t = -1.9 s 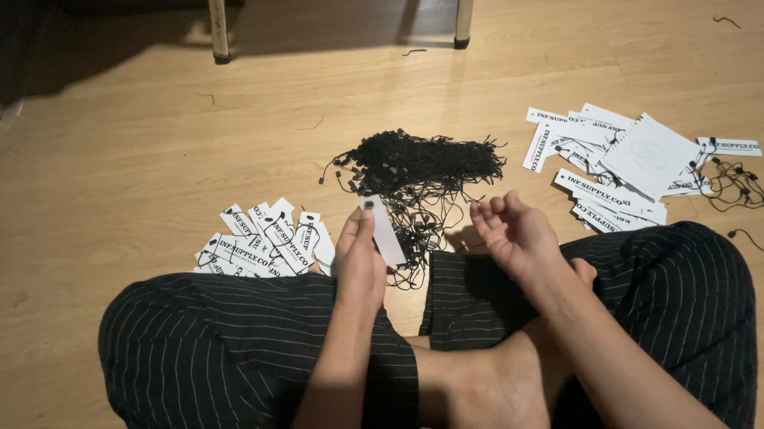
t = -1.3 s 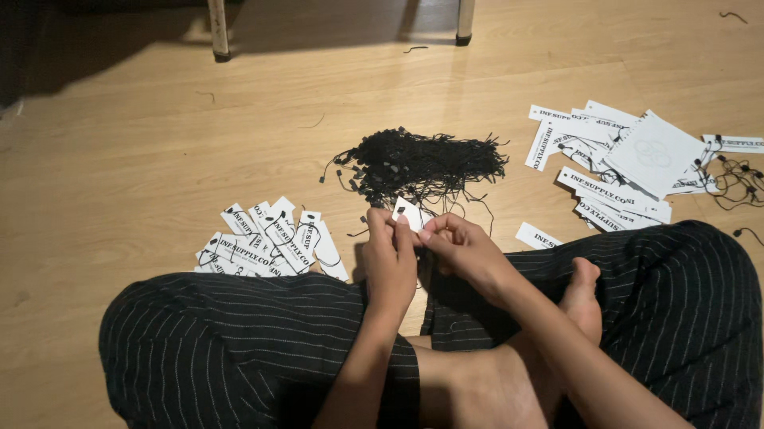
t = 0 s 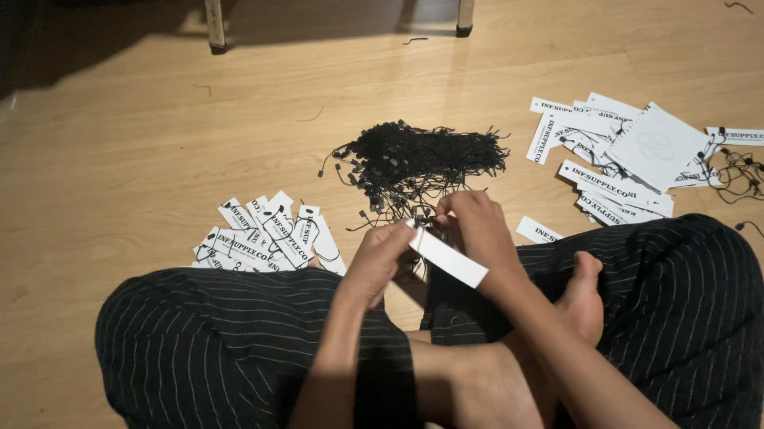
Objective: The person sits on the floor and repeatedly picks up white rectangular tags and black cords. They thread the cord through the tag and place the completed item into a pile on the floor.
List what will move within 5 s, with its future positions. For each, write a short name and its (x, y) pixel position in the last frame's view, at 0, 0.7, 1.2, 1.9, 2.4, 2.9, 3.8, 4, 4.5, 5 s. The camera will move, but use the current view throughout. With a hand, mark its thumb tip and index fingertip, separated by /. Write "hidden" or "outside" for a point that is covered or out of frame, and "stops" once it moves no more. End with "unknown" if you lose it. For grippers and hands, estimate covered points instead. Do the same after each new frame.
white paper tag: (448, 257) (411, 215) (432, 242) (411, 216) (244, 217) (248, 234) stops
black cord with clasp: (420, 231) (393, 232) (416, 232) (391, 228) (304, 226) (238, 224) stops
black cord with clasp: hidden hidden hidden hidden hidden (412, 245) (411, 233) (404, 248) (423, 201) (445, 188)
left hand: (422, 229)/(428, 247) (378, 216)/(376, 234) (407, 232)/(386, 221) (412, 218)/(409, 223) (264, 252)/(262, 230) (380, 271)/(381, 246) (404, 226)/(411, 207) (416, 234)/(416, 215) (427, 236)/(402, 193) (428, 229)/(418, 212)
right hand: (441, 220)/(441, 218) (414, 251)/(405, 249) (436, 219)/(439, 196) (418, 249)/(414, 252) (433, 267)/(438, 241) (419, 278)/(415, 265) (419, 222)/(439, 169) (417, 235)/(411, 228) (462, 195)/(437, 188) (522, 132)/(487, 141)

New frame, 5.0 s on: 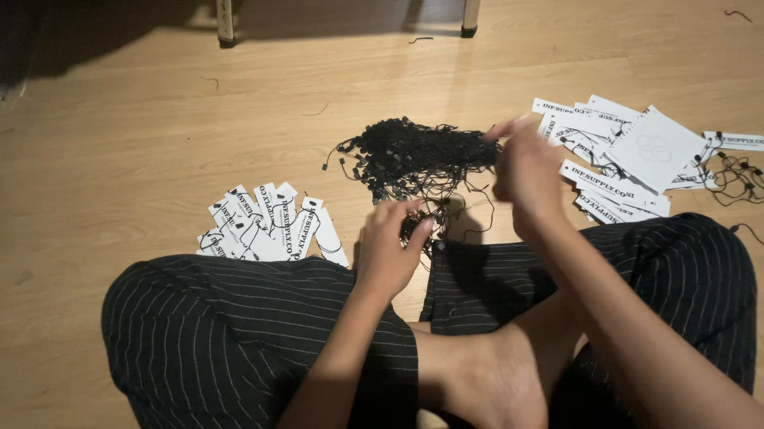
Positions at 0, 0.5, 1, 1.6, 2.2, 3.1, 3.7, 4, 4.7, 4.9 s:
white printed paper tag: (541, 229) (541, 229) hidden hidden (435, 242) (437, 256) (457, 253) (431, 210) (477, 215) (445, 201)
black cord with clasp: (448, 182) (429, 206) (410, 203) (433, 212) (412, 207) (424, 217) (448, 213) (419, 229) (496, 201) (455, 198)
left hand: (430, 222)/(421, 206) (427, 205)/(430, 195) (394, 190)/(405, 190) (428, 208)/(436, 200) (421, 197)/(406, 198) (441, 212)/(417, 211) (419, 207)/(428, 225) (394, 198)/(416, 201) (428, 237)/(397, 213) (457, 198)/(463, 193)
right hand: (524, 128)/(489, 137) (449, 227)/(438, 214) (479, 219)/(485, 209) (506, 222)/(509, 217) (425, 219)/(418, 214) (435, 216)/(423, 211) (498, 207)/(487, 199) (450, 220)/(443, 202) (499, 183)/(496, 188) (463, 200)/(455, 202)

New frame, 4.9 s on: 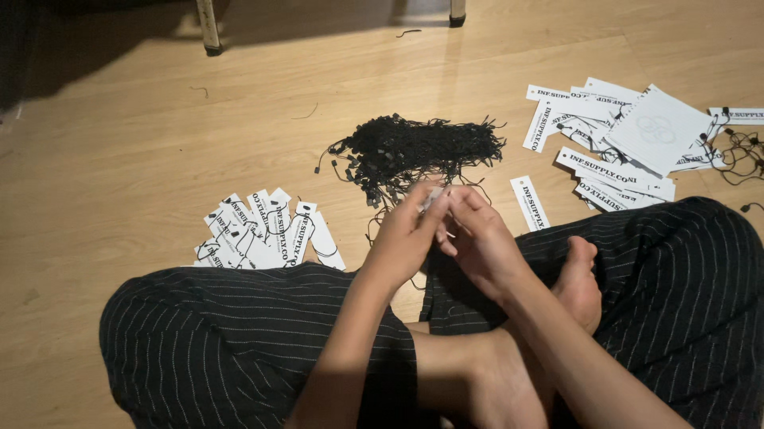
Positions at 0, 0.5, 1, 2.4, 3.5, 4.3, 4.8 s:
white printed paper tag: (433, 199) (451, 237) (442, 258) (390, 217) (418, 240) (392, 222) (327, 229)
black cord with clasp: (444, 195) (460, 199) (441, 220) (375, 224) (405, 218) (387, 222) (317, 214)
left hand: (445, 196)/(452, 189) (447, 225)/(433, 200) (455, 236)/(446, 212) (364, 214)/(354, 217) (399, 216)/(397, 195) (392, 235)/(384, 218) (339, 225)/(320, 219)
right hand: (453, 196)/(446, 199) (473, 191)/(466, 190) (446, 203)/(444, 208) (396, 249)/(396, 243) (432, 203)/(429, 202) (402, 239)/(401, 235) (428, 230)/(426, 212)

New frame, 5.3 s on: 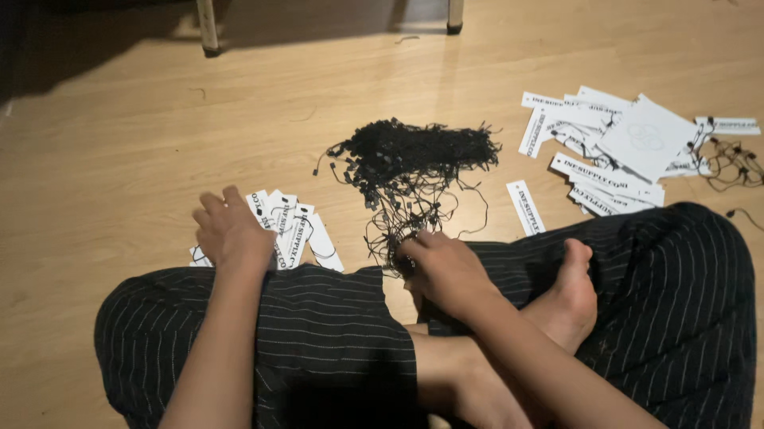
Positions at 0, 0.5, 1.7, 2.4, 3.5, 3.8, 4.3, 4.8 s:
black cord with clasp: (274, 223) (224, 230) (224, 230) (224, 230) hidden hidden hidden hidden
black cord with clasp: (412, 248) (417, 226) (453, 220) (427, 217) (449, 214) (454, 224) (445, 214) (440, 217)
left hand: (270, 238)/(229, 193) (413, 236)/(416, 228) (398, 227)/(401, 226) (424, 213)/(407, 184) (425, 223)/(442, 203) (427, 238)/(448, 224) (434, 227)/(426, 206) (424, 192)/(444, 189)
right hand: (416, 283)/(405, 256) (434, 240)/(420, 223) (517, 180)/(499, 183) (430, 206)/(429, 215) (465, 217)/(464, 202) (467, 216)/(470, 194) (460, 218)/(460, 203) (446, 228)/(443, 215)

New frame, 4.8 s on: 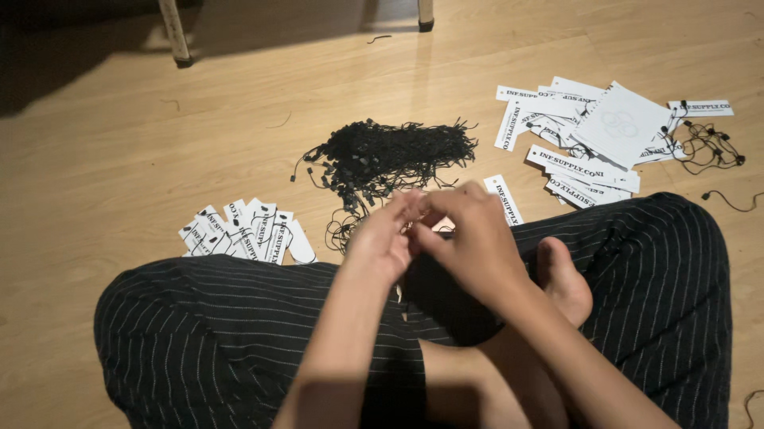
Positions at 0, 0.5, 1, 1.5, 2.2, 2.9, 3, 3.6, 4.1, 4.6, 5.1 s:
white printed paper tag: (504, 200) (504, 200) (486, 197) (469, 161) (434, 199) (411, 223) (407, 225) (391, 238) (423, 247) (406, 223) (381, 208)
black cord with clasp: (412, 218) (395, 192) (395, 219) (413, 217) (403, 214) (388, 195) (388, 197) (397, 195) (409, 200) (385, 192) (365, 217)
left hand: (397, 193)/(418, 189) (369, 170)/(400, 172) (396, 230)/(383, 237) (421, 220)/(412, 226) (408, 211)/(412, 209) (398, 184)/(393, 185) (400, 183)/(395, 187) (416, 196)/(400, 187) (417, 209)/(409, 209) (378, 199)/(385, 184) (345, 209)/(342, 202)
right hand: (415, 230)/(412, 218) (456, 271)/(451, 266) (484, 232)/(507, 218) (467, 194)/(469, 169) (434, 189)/(421, 190) (413, 192)/(406, 178) (414, 189)/(405, 180) (424, 197)/(412, 195) (435, 193)/(421, 193) (425, 200)/(417, 184) (388, 235)/(386, 250)

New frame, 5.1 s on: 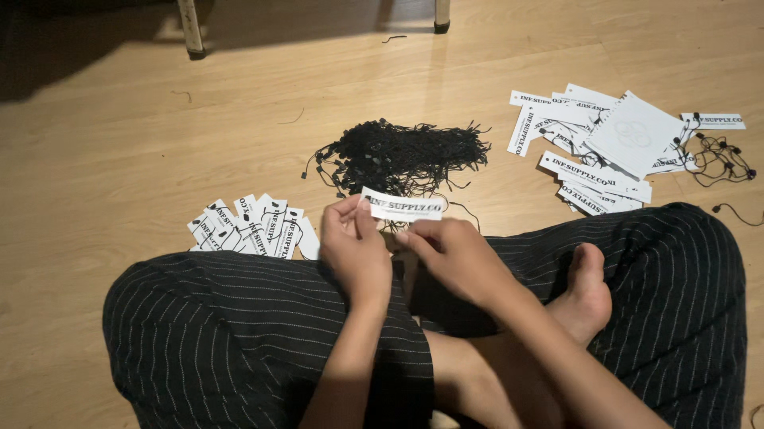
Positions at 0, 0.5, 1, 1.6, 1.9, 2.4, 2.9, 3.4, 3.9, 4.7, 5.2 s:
white printed paper tag: (403, 207) (429, 215) (389, 218) (394, 218) (387, 222) (324, 206) (254, 226) (259, 237) stops
black cord with clasp: (384, 216) (417, 195) (385, 217) (389, 219) (381, 218) (321, 184) (286, 205) (250, 228) stops
black cord with clasp: hidden hidden hidden hidden hidden hidden hidden (407, 234) (414, 224) (394, 208) (387, 196)
left hand: (362, 207)/(358, 200) (396, 209)/(396, 194) (366, 220)/(362, 199) (385, 217)/(381, 201) (381, 215)/(376, 194) (338, 194)/(323, 194) (261, 234)/(231, 206) (396, 265)/(399, 241) (421, 230)/(430, 222) (363, 186)/(373, 178) (367, 173)/(388, 170)
right hand: (405, 236)/(401, 250) (447, 183)/(444, 185) (417, 205)/(411, 199) (405, 231)/(408, 233) (398, 221)/(397, 219) (376, 215)/(395, 228) (424, 263)/(422, 253) (416, 255)/(413, 254) (426, 234)/(411, 210) (420, 231)/(421, 219) (470, 204)/(487, 199)

